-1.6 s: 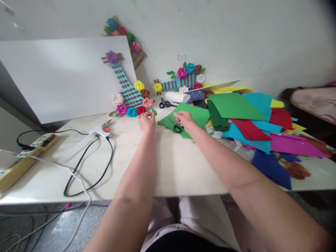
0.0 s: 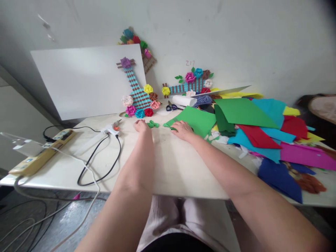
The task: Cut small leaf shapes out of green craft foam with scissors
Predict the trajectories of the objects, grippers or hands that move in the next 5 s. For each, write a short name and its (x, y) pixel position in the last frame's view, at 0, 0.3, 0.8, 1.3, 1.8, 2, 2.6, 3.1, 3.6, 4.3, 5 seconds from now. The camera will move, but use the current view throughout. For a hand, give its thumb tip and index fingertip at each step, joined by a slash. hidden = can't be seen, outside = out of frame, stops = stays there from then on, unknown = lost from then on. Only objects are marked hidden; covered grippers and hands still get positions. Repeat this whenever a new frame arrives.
green foam sheet with a scalloped edge: (195, 120) (195, 120) (195, 120) (195, 120) (195, 120) (195, 120) (195, 120) (193, 119) (189, 121) (187, 124) (175, 109)
black-handled scissors: (174, 130) (174, 130) (174, 130) (174, 130) (174, 130) (174, 130) (174, 130) (181, 127) (188, 120) (194, 117) (196, 115)
small green foam leaf: (156, 125) (156, 124) (151, 124) (151, 124) (151, 124) (151, 123) stops
left hand: (148, 118)/(146, 117) (160, 126)/(155, 120) (142, 118)/(141, 116) (146, 118)/(144, 114) (151, 122)/(148, 120) (155, 124)/(149, 123) (159, 119)/(159, 116) (169, 130)/(172, 129) (172, 130)/(171, 130) (172, 125)/(167, 122) (162, 116)/(161, 117)
right hand: (172, 131)/(171, 128) (172, 131)/(170, 127) (174, 130)/(171, 128) (174, 130)/(170, 130) (176, 124)/(174, 123) (180, 123)/(179, 124) (186, 129)/(188, 126) (185, 130)/(182, 126) (190, 123)/(188, 119) (197, 122)/(196, 120) (198, 118)/(199, 114)

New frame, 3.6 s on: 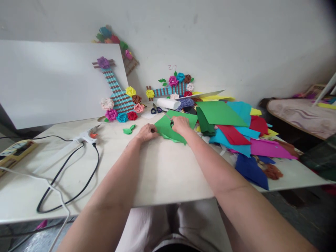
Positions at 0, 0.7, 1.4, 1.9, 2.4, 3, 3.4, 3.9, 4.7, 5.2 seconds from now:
green foam sheet with a scalloped edge: (173, 124) (172, 127) (159, 113) (157, 112) (155, 111) (156, 115) (157, 116) (157, 117) (157, 116) (160, 115)
black-handled scissors: (172, 123) (178, 120) (180, 118) (182, 118) (186, 125) stops
left hand: (158, 134)/(157, 134) (157, 129)/(153, 126) (147, 119)/(145, 121) unknown
right hand: (175, 125)/(173, 122) (182, 124)/(181, 123) (182, 121)/(183, 116) (183, 123)/(183, 124) (161, 130)/(161, 126) (159, 134)/(159, 132) (157, 134)/(155, 135) (163, 141)/(164, 142) (154, 134)/(155, 132) (154, 139)/(156, 142)

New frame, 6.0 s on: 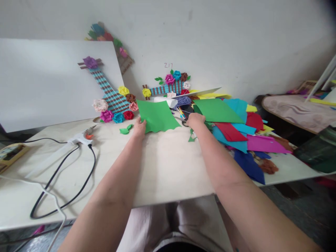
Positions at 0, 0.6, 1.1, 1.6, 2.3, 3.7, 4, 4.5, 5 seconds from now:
left hand: (146, 120)/(145, 116) (147, 121)/(146, 117) (146, 121)/(143, 114) (153, 130)/(153, 118) (146, 120)/(146, 119) unknown
right hand: (187, 122)/(191, 119) (163, 125)/(165, 121) (161, 128)/(159, 129) (165, 126)/(162, 127) (171, 127)/(171, 124) (172, 126)/(181, 128) (173, 127)/(180, 129) stops

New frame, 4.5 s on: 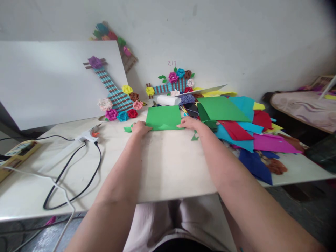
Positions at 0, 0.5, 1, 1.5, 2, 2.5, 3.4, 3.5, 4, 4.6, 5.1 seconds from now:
left hand: (152, 128)/(146, 126) (152, 127)/(146, 126) (151, 124)/(146, 126) (151, 125)/(146, 125) (151, 124)/(145, 125) (150, 125)/(146, 124) (167, 124)/(153, 119) (168, 125)/(153, 120) (165, 125)/(153, 121) (163, 126)/(154, 122) (159, 125)/(152, 123)
right hand: (177, 127)/(184, 127) (175, 127)/(182, 128) (175, 126)/(181, 129) (175, 127)/(180, 129) (175, 126)/(180, 129) (175, 126)/(179, 127) (175, 126)/(179, 126) (175, 126)/(179, 126) (176, 125)/(179, 125) (165, 132)/(163, 125) (161, 134)/(162, 127)

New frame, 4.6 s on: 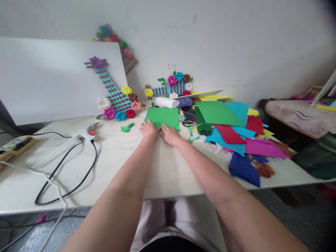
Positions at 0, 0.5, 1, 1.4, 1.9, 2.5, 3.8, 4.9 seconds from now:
left hand: (160, 127)/(151, 123) (156, 126)/(149, 124) (148, 125)/(140, 124) (142, 125)/(136, 124) (165, 128)/(166, 125) (164, 127)/(158, 123) (157, 127)/(151, 122) (149, 127)/(145, 121)

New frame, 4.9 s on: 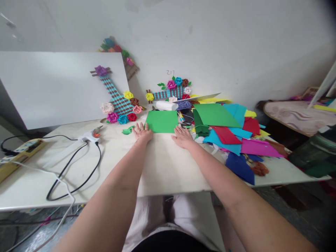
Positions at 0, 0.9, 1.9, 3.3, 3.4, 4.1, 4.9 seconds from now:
green foam sheet with a scalloped edge: (162, 122) (162, 121) (158, 117) (157, 113) (154, 114) (151, 117) (148, 117)
black-handled scissors: (185, 126) (185, 126) (185, 126) hidden hidden (177, 123) (178, 125)
left hand: (150, 130)/(146, 124) (144, 123)/(139, 120) unknown

